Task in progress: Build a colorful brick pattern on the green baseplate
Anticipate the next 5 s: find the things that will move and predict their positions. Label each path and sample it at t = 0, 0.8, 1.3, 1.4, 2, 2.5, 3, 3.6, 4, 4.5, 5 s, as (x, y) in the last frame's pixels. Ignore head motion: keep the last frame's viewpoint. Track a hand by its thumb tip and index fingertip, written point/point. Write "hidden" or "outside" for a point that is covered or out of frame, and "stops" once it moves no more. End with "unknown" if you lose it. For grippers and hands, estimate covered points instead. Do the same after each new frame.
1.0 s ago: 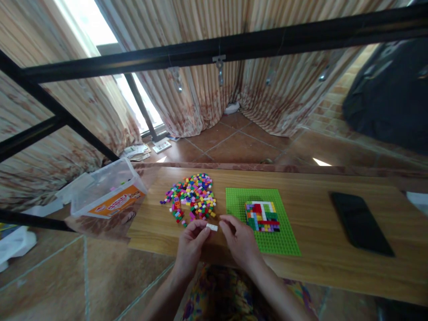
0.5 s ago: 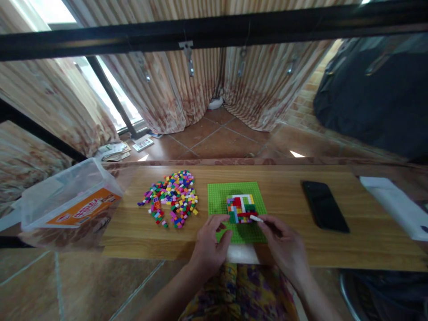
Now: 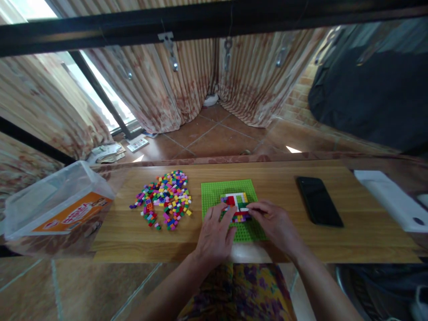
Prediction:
left hand: (234, 228)/(238, 208) (236, 229)/(242, 209) (236, 229)/(242, 208) (236, 229)/(242, 209) (235, 227)/(242, 210) (213, 237)/(214, 215) (176, 224)/(178, 212) (196, 215)/(200, 215) (227, 211)/(230, 211) (234, 207)/(235, 209) (231, 202)/(232, 203)
right hand: (250, 210)/(244, 211) (249, 209)/(244, 211) (249, 204)/(248, 208) (248, 205)/(248, 209) (247, 206)/(248, 209) (240, 184)/(241, 179) (223, 179)/(225, 171) (252, 167)/(240, 167) (266, 194)/(262, 192) (264, 195)/(259, 192) (262, 197)/(257, 193)

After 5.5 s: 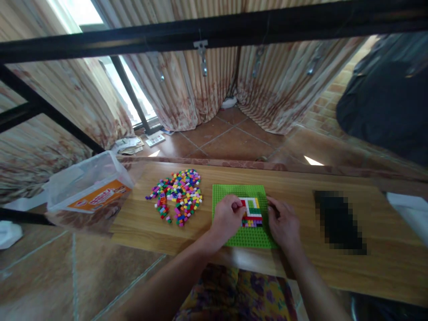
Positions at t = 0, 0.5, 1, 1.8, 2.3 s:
left hand: (242, 208)/(241, 211) (238, 222)/(243, 208) (248, 228)/(247, 212) (175, 214)/(181, 213) (178, 208)/(181, 209)

